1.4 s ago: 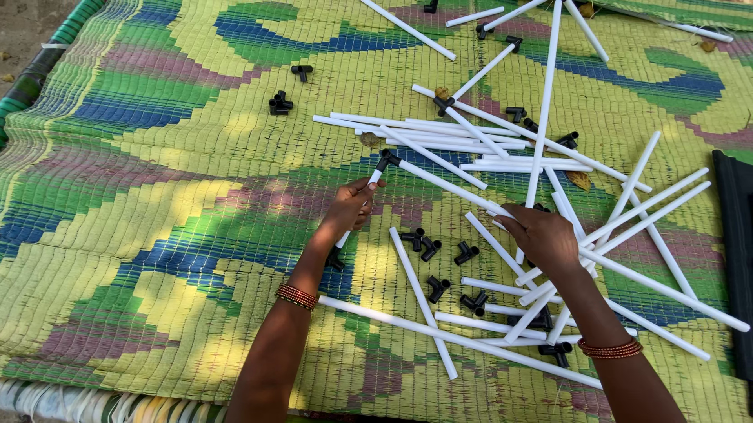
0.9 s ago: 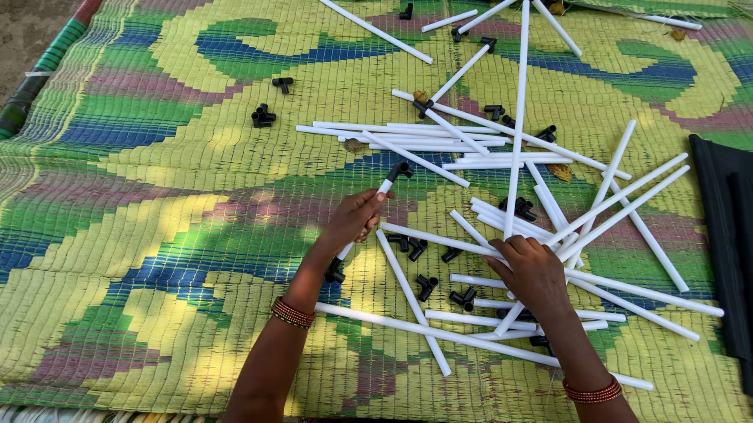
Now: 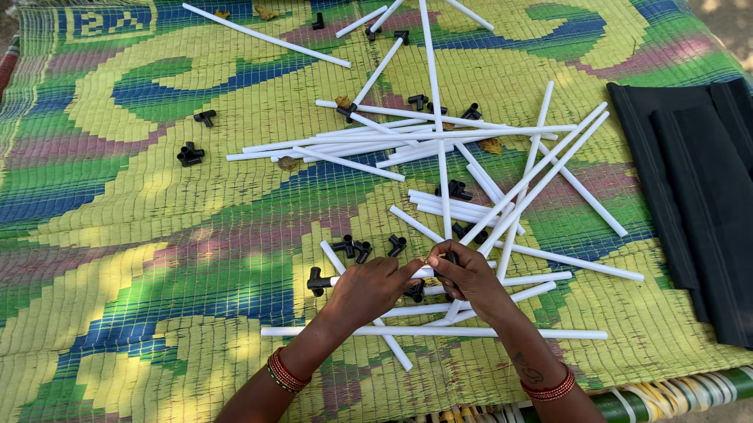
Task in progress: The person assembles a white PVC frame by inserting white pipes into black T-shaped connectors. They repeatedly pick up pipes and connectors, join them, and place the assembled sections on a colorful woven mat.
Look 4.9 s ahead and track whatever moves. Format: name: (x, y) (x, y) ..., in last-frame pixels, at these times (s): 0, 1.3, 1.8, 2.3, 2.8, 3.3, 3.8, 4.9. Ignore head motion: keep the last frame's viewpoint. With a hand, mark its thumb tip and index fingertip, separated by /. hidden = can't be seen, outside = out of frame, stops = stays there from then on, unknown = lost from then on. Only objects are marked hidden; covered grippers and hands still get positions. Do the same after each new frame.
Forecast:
short white pipe: (382, 276) (428, 250) (448, 259) (419, 247) (401, 257) (328, 209) (347, 213) (328, 235)
long white pipe: hidden (507, 349) (466, 318) stops
black pipe connector: (449, 260) (425, 248) (464, 243) (466, 248) (463, 282) (548, 251) (485, 285) (485, 285)
black pipe connector: (316, 282) (303, 274) (347, 261) (345, 261) (319, 268) (281, 283) (402, 281) (413, 281)
left hand: (413, 282)/(419, 260) (393, 268)/(399, 248) (430, 258)/(437, 241) (431, 265)/(435, 249) (414, 278)/(420, 277) (330, 215)/(343, 221) (315, 204)/(344, 235) (355, 243)/(348, 235)
right hand: (432, 255)/(430, 261) (475, 352)/(468, 334) (496, 239)/(479, 241) (471, 251)/(458, 250) (461, 292)/(451, 272) (522, 252)/(531, 256) (414, 292)/(415, 262) (409, 277)/(409, 261)

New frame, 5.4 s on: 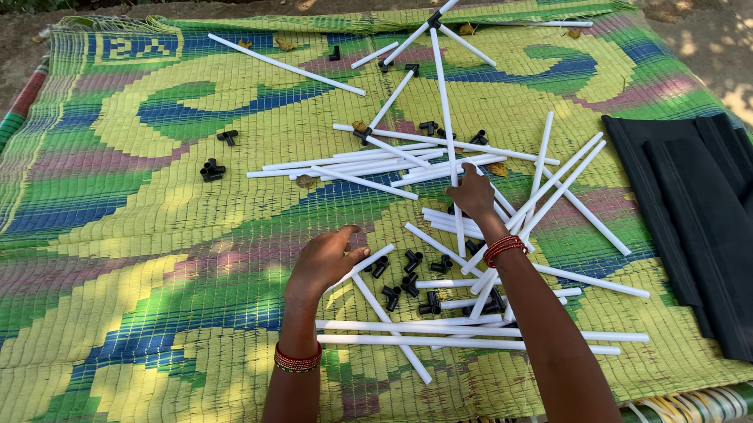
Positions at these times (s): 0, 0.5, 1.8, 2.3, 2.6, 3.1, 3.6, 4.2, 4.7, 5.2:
short white pipe: (358, 267) (340, 189) stops
long white pipe: (448, 141) (451, 91) (320, 312) (442, 325) (436, 315) stops
black pipe connector: (434, 20) hidden (137, 271) (114, 272) (285, 263) (320, 255) (345, 250) (395, 275) (279, 234) (330, 245)
short white pipe: (467, 46) outside (189, 141) (119, 133) (415, 214) (406, 328) (423, 336) hidden hidden hidden
short white pipe: (448, 6) hidden (45, 298) (27, 299) (227, 283) (272, 254) (412, 235) (416, 303) (414, 304) hidden
short white pipe: (406, 43) (383, 14) (182, 261) (184, 261) (205, 262) (237, 264) (267, 265) (319, 210) (350, 252) (374, 290)
left hand: (371, 252)/(356, 230) (363, 241)/(350, 220) (136, 245)/(159, 251) (77, 268)/(111, 273) (304, 254)/(308, 256) (312, 267)/(316, 268) (356, 255)/(351, 257) (388, 247)/(392, 239) (267, 216)/(291, 229) (321, 212)/(334, 235)
right hand: (448, 188)/(465, 165) (479, 183)/(483, 167) (464, 348)/(475, 368) (494, 340)/(502, 324) (491, 310)/(501, 294) (435, 341)/(432, 345) (428, 334)/(433, 318) (420, 312)/(424, 326) (426, 295)/(435, 281) (390, 291)/(383, 316)

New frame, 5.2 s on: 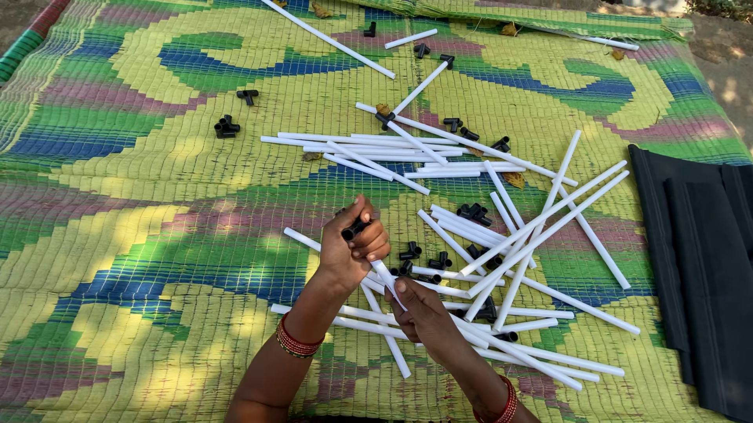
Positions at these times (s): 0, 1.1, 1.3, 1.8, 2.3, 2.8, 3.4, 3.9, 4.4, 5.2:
short white pipe: (386, 280) (413, 262) stops
short white pipe: (416, 142) (418, 143) (417, 142) (473, 116) (516, 258) (470, 305) (464, 299) hidden hidden hidden
black pipe connector: (385, 119) (388, 120) (386, 119) (423, 58) (501, 191) (472, 243) (286, 163) (497, 275) (580, 303) hidden
medium white pipe: (420, 87) (421, 90) (420, 88) (413, 60) (384, 207) (358, 259) (244, 258) (385, 283) (408, 303) (384, 357)
black pipe connector: (447, 60) (448, 62) (446, 60) (406, 60) (278, 222) (253, 269) (182, 342) (288, 283) (309, 287) (456, 305)
left hand: (348, 194)/(358, 219) (373, 227)/(363, 213) (371, 225)/(361, 213) (367, 197)/(351, 169) (410, 227)/(391, 189) (447, 259)/(446, 234) (302, 174)/(289, 164) (463, 286)/(464, 272) (485, 317)/(464, 308) (300, 398)/(321, 394)
right hand: (403, 284)/(391, 307) (427, 173)/(439, 150) (429, 168)/(436, 150) (503, 163)/(493, 162) (529, 289)/(504, 298) (469, 296)/(449, 315) (458, 308)/(467, 301) (489, 295)/(485, 273) (550, 283)/(541, 294) (442, 333)/(472, 293)

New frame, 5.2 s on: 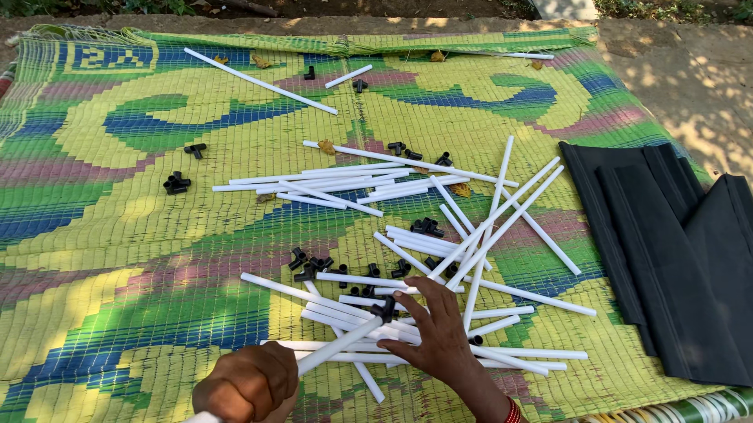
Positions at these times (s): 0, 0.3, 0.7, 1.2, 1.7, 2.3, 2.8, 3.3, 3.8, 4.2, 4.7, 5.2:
medium white pipe: (300, 367) (284, 345) (163, 325) (318, 258) (338, 248) (366, 253) stops
black pipe connector: (385, 310) (386, 327) (387, 346) (375, 347) (375, 347) (375, 347) (375, 347) hidden hidden hidden hidden hidden
long white pipe: (497, 237) (497, 237) (497, 237) (497, 237) (501, 231) (577, 218) (493, 128) (466, 85) (464, 87) (469, 71) (475, 65) (486, 40)
black pipe connector: hidden hidden hidden hidden hidden hidden hidden hidden hidden hidden (434, 47) (433, 64)
left hand: (215, 419)/(248, 416) (172, 336)/(217, 354) outside/(24, 362) (245, 223)/(258, 224) (297, 223)/(283, 215) (324, 233)/(315, 221) (339, 244)/(329, 234) (334, 245)/(325, 235) (335, 245)/(326, 233) (333, 250)/(325, 236) (332, 257)/(323, 246) (334, 253)/(326, 238)
right hand: (383, 341)/(401, 297) (351, 376)/(369, 368) (365, 355)/(385, 359) (475, 276)/(484, 269) (470, 284)/(463, 261) (568, 235)/(567, 232) (500, 155)/(498, 147) (468, 100)/(467, 94) (466, 95)/(465, 90) (468, 81)/(468, 75) (467, 61)/(472, 59) (481, 26)/(483, 34)

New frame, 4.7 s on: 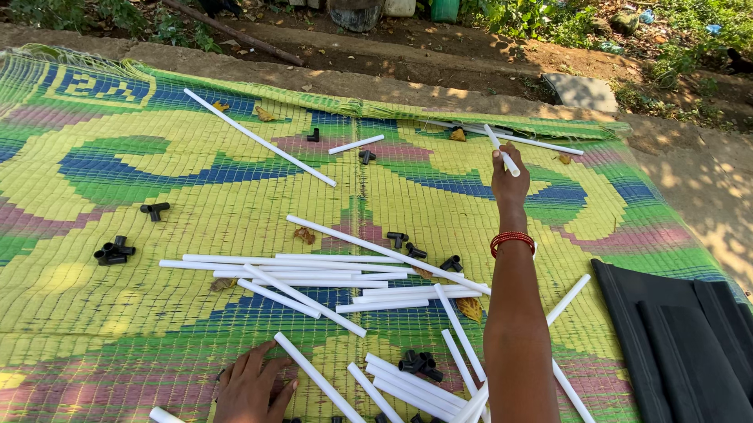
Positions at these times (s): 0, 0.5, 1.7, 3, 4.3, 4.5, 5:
long white pipe: (501, 149) (515, 125) (517, 158) (674, 244) (638, 240) (636, 240) (681, 243)
long white pipe: (518, 140) (518, 140) (518, 140) (518, 140) (546, 213) (522, 219) (362, 329)
short white pipe: (490, 135) (490, 135) (489, 143) (659, 318) stops
black pipe connector: (456, 127) (454, 147) (398, 202) stops
left hand: (291, 384)/(285, 362) (294, 383)/(288, 355) (294, 382)/(289, 358) (302, 379)/(296, 357) stops
right hand: (495, 150)/(501, 147) (517, 114)/(517, 123) (517, 156)/(521, 156) (690, 214)/(677, 235) (663, 232)/(648, 239) (664, 231)/(648, 241) (698, 239)/(683, 232)

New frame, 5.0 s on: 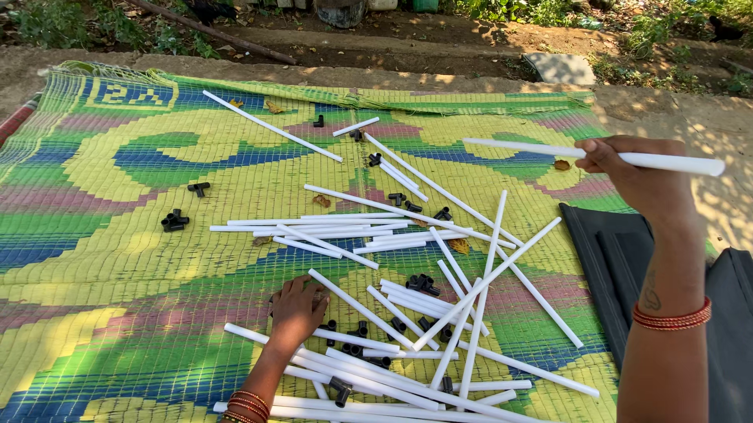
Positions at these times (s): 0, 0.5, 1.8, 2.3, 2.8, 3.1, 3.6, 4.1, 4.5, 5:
long white pipe: (585, 154) (473, 167) (393, 160) (355, 136) (393, 149) (393, 104) (391, 125) (349, 136) (391, 82) (345, 125)
short white pipe: (399, 173) (389, 173) (310, 225) (310, 225) (314, 189) (336, 205) stops
right hand: (590, 147)/(585, 146) (484, 138)/(468, 167) (396, 149)/(395, 151) (347, 133)/(350, 133) (378, 123)/(380, 142) (385, 102)/(394, 104) (386, 124)/(386, 127) (341, 144)/(344, 144) (370, 59)/(371, 75) (341, 131)/(343, 131)

